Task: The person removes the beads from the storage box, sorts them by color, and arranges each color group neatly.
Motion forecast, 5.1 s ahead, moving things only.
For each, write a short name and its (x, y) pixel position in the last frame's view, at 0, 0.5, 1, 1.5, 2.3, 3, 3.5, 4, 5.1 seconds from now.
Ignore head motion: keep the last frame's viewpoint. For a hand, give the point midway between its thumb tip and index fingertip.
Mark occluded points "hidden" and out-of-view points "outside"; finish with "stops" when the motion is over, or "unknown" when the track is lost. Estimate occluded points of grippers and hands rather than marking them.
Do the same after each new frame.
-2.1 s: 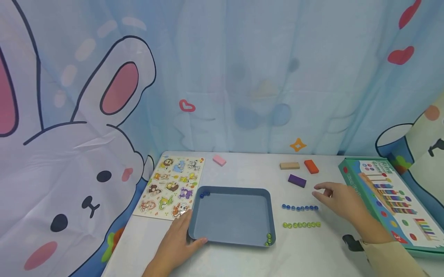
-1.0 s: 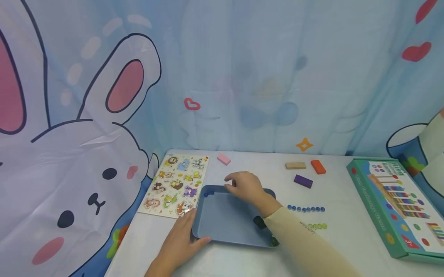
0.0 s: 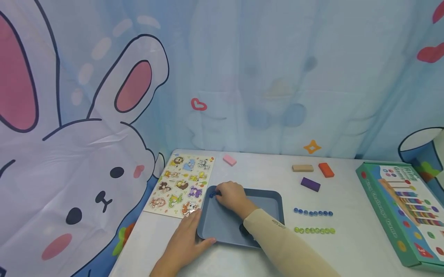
blue glass bead: (219, 195) (220, 196) (224, 186) (244, 179) (300, 187) (333, 206) (335, 211) (335, 213) hidden
right hand: (222, 195) (226, 197) (230, 189) (251, 181) (308, 189) (341, 207) (342, 213) (340, 216) (283, 189)

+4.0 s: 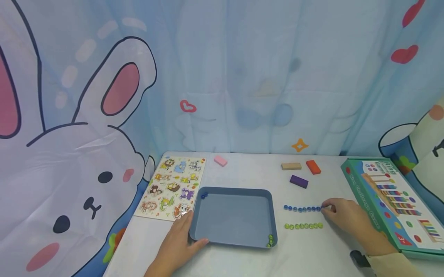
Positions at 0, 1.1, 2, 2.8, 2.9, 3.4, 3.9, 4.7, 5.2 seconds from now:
blue glass bead: (203, 197) (203, 197) (203, 197) (204, 197) (204, 197) (202, 193) (227, 177) (289, 177) (314, 188)
right hand: (328, 210) (273, 187) (215, 195) (209, 198) (209, 199) (210, 195) (234, 179) (298, 180) (320, 191)

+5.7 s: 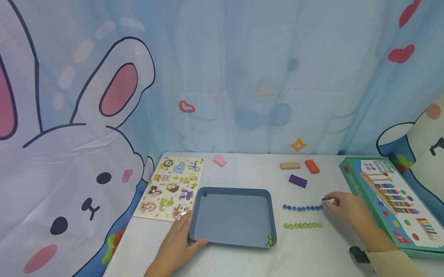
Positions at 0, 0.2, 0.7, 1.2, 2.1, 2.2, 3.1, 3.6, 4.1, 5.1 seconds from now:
blue glass bead: (205, 195) (205, 195) (205, 195) (205, 195) (205, 195) (205, 195) (205, 195) (205, 195) (205, 196) (226, 185)
right hand: (330, 202) (332, 206) (331, 209) (332, 201) (256, 186) (246, 186) (212, 191) (211, 195) (211, 197) (233, 185)

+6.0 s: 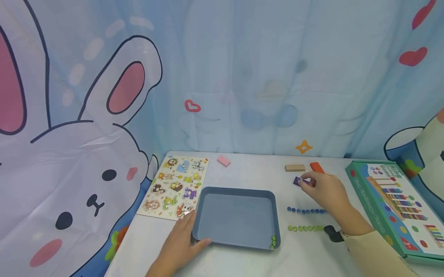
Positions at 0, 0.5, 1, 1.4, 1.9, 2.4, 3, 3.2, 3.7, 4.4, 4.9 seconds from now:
blue glass bead: (300, 180) (325, 195) (334, 206) (335, 208) (333, 210) hidden hidden hidden (335, 212) stops
right hand: (308, 182) (331, 198) (341, 209) (341, 213) (341, 216) (338, 207) (304, 199) (290, 200) (267, 217) (265, 234) (264, 242)

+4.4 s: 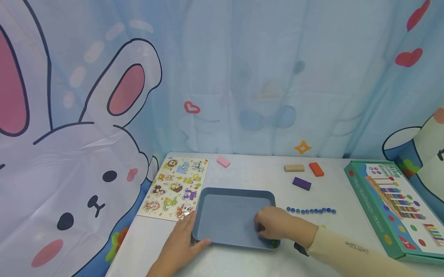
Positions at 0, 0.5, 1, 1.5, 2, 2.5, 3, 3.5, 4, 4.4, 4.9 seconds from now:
green glass bead: hidden hidden hidden (254, 243) (250, 230) (264, 212) (288, 205) (317, 212) (328, 224) stops
right hand: (264, 234) (264, 242) (261, 245) (260, 245) (257, 231) (271, 212) (295, 206) (322, 212) (333, 223) (334, 226) (333, 228)

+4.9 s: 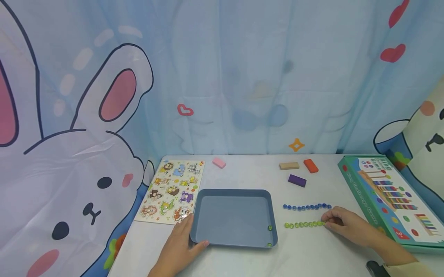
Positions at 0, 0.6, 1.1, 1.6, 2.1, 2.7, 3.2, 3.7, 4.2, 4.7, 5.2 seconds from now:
green glass bead: (270, 228) (270, 228) (270, 228) (270, 228) (267, 229) (263, 231) (263, 240) (265, 242) (266, 242) (263, 240) (264, 217)
right hand: (329, 223) (326, 212) (290, 213) (270, 217) (262, 226) (268, 236) (269, 244) (272, 245) (275, 243) (269, 239) (271, 217)

